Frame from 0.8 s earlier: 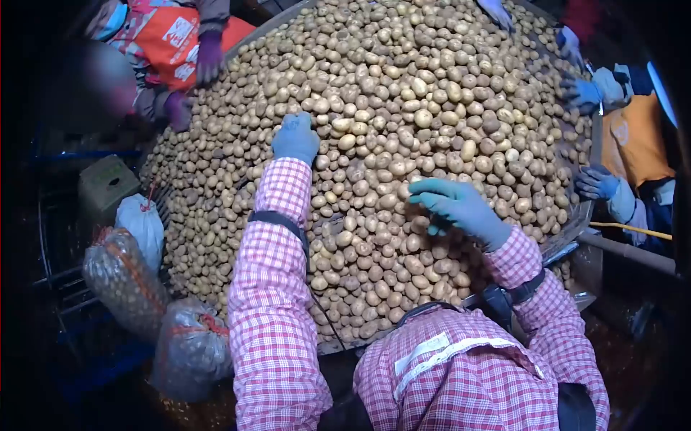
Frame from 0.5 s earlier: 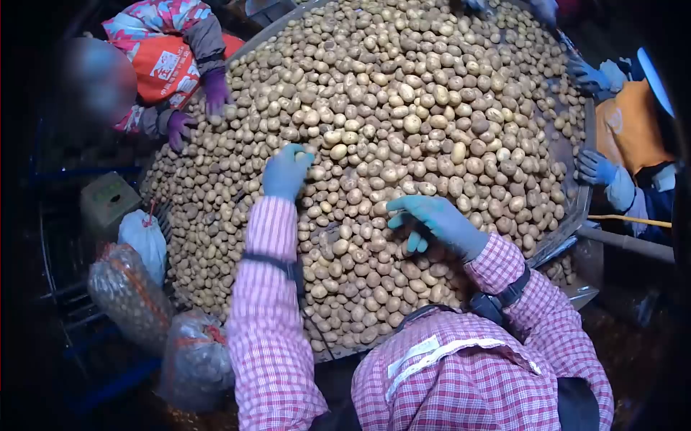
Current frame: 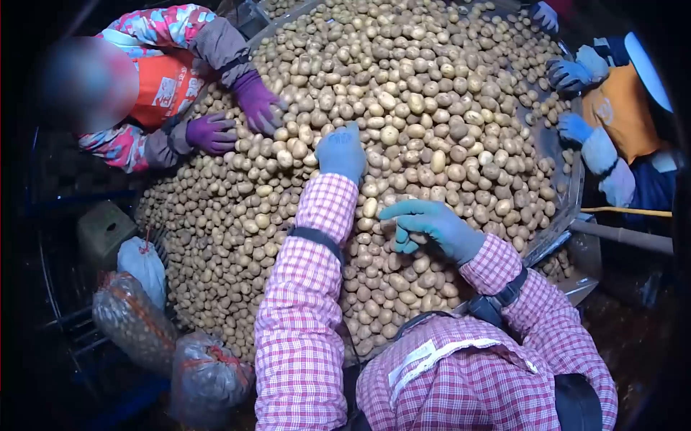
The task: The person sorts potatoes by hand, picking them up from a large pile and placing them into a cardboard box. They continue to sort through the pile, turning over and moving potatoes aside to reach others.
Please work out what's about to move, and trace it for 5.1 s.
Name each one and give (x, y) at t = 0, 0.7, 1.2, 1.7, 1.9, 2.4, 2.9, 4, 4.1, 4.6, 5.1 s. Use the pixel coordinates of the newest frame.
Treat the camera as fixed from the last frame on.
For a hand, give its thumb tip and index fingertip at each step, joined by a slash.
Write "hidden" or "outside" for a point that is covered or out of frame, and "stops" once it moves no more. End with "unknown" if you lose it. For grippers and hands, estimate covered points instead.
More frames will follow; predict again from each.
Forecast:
small brown potato: hidden (441, 238) (442, 242) (421, 278) hidden hidden hidden hidden hidden (310, 335) (319, 345)
round brown potato: hidden hidden hidden hidden hidden hidden hidden hidden hidden (286, 325) (308, 330)
left hand: (355, 144)/(351, 133) (394, 196)/(375, 164) (404, 180)/(385, 154) (279, 242)/(258, 234) (356, 242)/(327, 218) (275, 305)/(255, 301) (213, 276)/(202, 281) (202, 252)/(204, 243) (207, 262)/(208, 252) (236, 304)/(225, 288) (255, 293)/(237, 275)
right hand: (402, 219)/(386, 222) (424, 205)/(404, 220) (426, 207)/(414, 228) (409, 247)/(398, 257) (391, 254)/(387, 274) (378, 293)/(368, 296) (366, 305)/(360, 305) (312, 326)/(308, 324) (305, 327)/(300, 326) (292, 315)/(294, 328) (302, 323)/(302, 323)

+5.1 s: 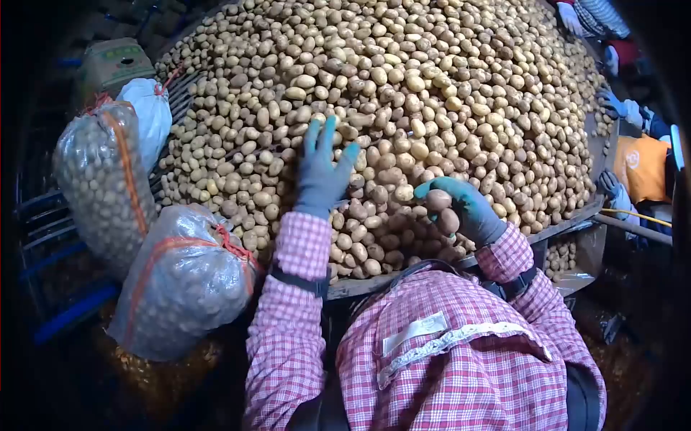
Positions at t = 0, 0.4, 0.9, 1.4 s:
small brown potato: (447, 222) (445, 234) (464, 243) hidden
left hand: (352, 148)/(332, 121) (316, 237)/(287, 220) (371, 235)/(367, 214) (447, 247)/(445, 216)
right hand: (444, 185)/(424, 194) (432, 204)/(413, 210) (452, 221)/(434, 214) (452, 231)/(436, 219)

